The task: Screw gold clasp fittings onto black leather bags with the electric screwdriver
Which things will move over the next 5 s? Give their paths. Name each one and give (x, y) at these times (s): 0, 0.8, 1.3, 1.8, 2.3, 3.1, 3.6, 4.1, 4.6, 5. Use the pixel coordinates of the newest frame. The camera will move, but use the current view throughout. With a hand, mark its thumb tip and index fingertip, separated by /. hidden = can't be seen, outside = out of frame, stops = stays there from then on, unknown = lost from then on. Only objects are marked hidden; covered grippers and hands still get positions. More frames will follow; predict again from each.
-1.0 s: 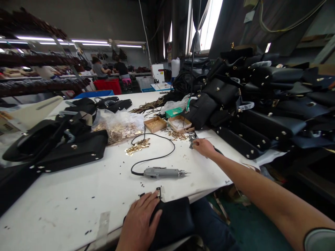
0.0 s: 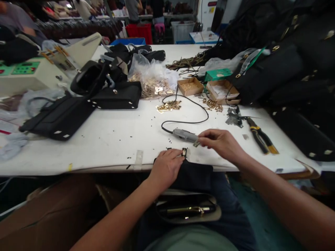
grey electric screwdriver: (189, 137) (189, 137) (189, 137) (189, 137) (189, 137) (192, 138) (218, 111) (248, 108) stops
black leather flap bag: (187, 192) (188, 192) (186, 191) (187, 190) (187, 190) (187, 192) (188, 186) stops
gold clasp plate: (196, 144) (185, 151) (185, 151) (185, 151) (184, 151) (185, 151) (185, 149) stops
right hand: (200, 138)/(200, 138) (184, 149)/(183, 149) (187, 149)/(185, 150) (188, 150)/(184, 149) (187, 149)/(184, 149) (194, 143)/(192, 139) (221, 113)/(214, 116) (232, 105)/(234, 112) stops

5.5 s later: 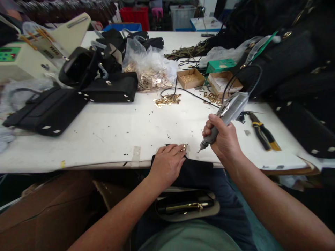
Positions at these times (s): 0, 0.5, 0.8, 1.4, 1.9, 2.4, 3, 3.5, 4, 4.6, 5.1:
grey electric screwdriver: (225, 119) (206, 123) (206, 122) (209, 124) (210, 124) (210, 124) (217, 119) (205, 116) (192, 121) (189, 119) (197, 117)
left hand: (183, 159)/(187, 152) (184, 160)/(187, 152) (183, 160)/(187, 152) (184, 160)/(187, 152) (184, 160)/(187, 153) (184, 160)/(187, 152) (185, 161)/(187, 153) (185, 161)/(186, 153) (185, 161)/(186, 152) (182, 162)/(184, 158) (183, 162)/(184, 158)
right hand: (209, 115)/(213, 122) (189, 122)/(194, 128) (189, 121)/(194, 127) (192, 121)/(195, 128) (192, 121)/(197, 129) (192, 121)/(196, 129) (198, 116)/(201, 123) (185, 118)/(187, 123) (176, 130)/(180, 135) (172, 129)/(179, 135) (178, 124)/(183, 131)

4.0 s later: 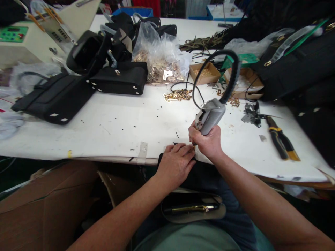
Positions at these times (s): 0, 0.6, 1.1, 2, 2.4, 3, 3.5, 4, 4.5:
grey electric screwdriver: (207, 120) (205, 119) (218, 118) (213, 134) (216, 162) (216, 163) (221, 161) (320, 122) (280, 111)
left hand: (194, 162)/(196, 153) (191, 163)/(193, 158) (192, 162)/(194, 158) (191, 161)/(191, 158) (190, 160)/(188, 162) (192, 160)/(190, 165) (193, 160)/(194, 159) (191, 160)/(193, 156) (191, 159)/(192, 156)
right hand: (190, 129)/(193, 135) (186, 127)/(192, 135) (196, 124)/(199, 131) (204, 135)/(202, 142) (207, 160)/(198, 156) (208, 161)/(198, 156) (212, 160)/(203, 158) (287, 112)/(283, 118) (259, 105)/(256, 112)

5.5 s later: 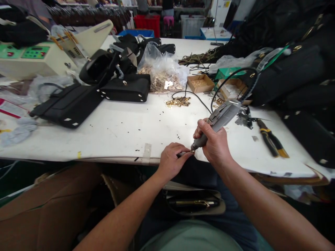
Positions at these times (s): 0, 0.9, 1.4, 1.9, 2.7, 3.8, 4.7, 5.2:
grey electric screwdriver: (217, 123) (225, 124) (227, 125) (228, 124) (225, 125) (222, 127) (194, 129) (189, 135)
left hand: (192, 153)/(192, 153) (190, 153)/(190, 152) (189, 153)/(190, 152) (190, 153)/(191, 152) (189, 153)/(190, 153) (193, 155)/(193, 154) (193, 156)/(191, 154) (189, 154)/(187, 145)
right hand: (199, 121)/(201, 126) (208, 120)/(210, 129) (209, 121)/(211, 131) (211, 121)/(212, 132) (206, 123)/(208, 131) (202, 127)/(205, 132) (180, 140)/(188, 144) (177, 150)/(178, 139)

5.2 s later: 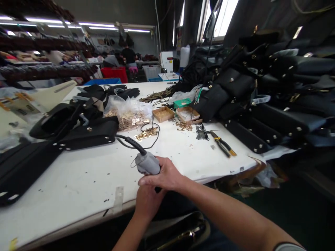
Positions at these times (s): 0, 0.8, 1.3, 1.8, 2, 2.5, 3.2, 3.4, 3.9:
grey electric screwdriver: (150, 167) (196, 163) stops
black leather flap bag: (175, 215) (178, 205) (176, 204) (182, 214) (171, 223) (175, 213) stops
gold clasp plate: hidden (168, 174) (167, 174) (171, 177) (163, 180) (167, 176) stops
left hand: (164, 184)/(161, 174) (168, 182)/(165, 179) (168, 182)/(165, 179) (173, 191)/(167, 186) (169, 189)/(165, 185) (168, 185)/(166, 181) stops
right hand: (137, 186)/(142, 174) (192, 151)/(192, 148) (196, 146)/(196, 148) (183, 151)/(183, 149) (183, 144)/(182, 144) (195, 143)/(194, 144) (194, 142)/(195, 143) (194, 142)/(194, 144) (194, 144)/(193, 145)

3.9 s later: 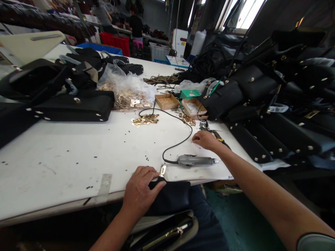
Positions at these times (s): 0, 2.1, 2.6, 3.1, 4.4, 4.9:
black leather flap bag: (167, 213) hidden hidden (175, 231) outside (188, 239)
gold clasp plate: (163, 171) hidden hidden (161, 176) (175, 189) (174, 184)

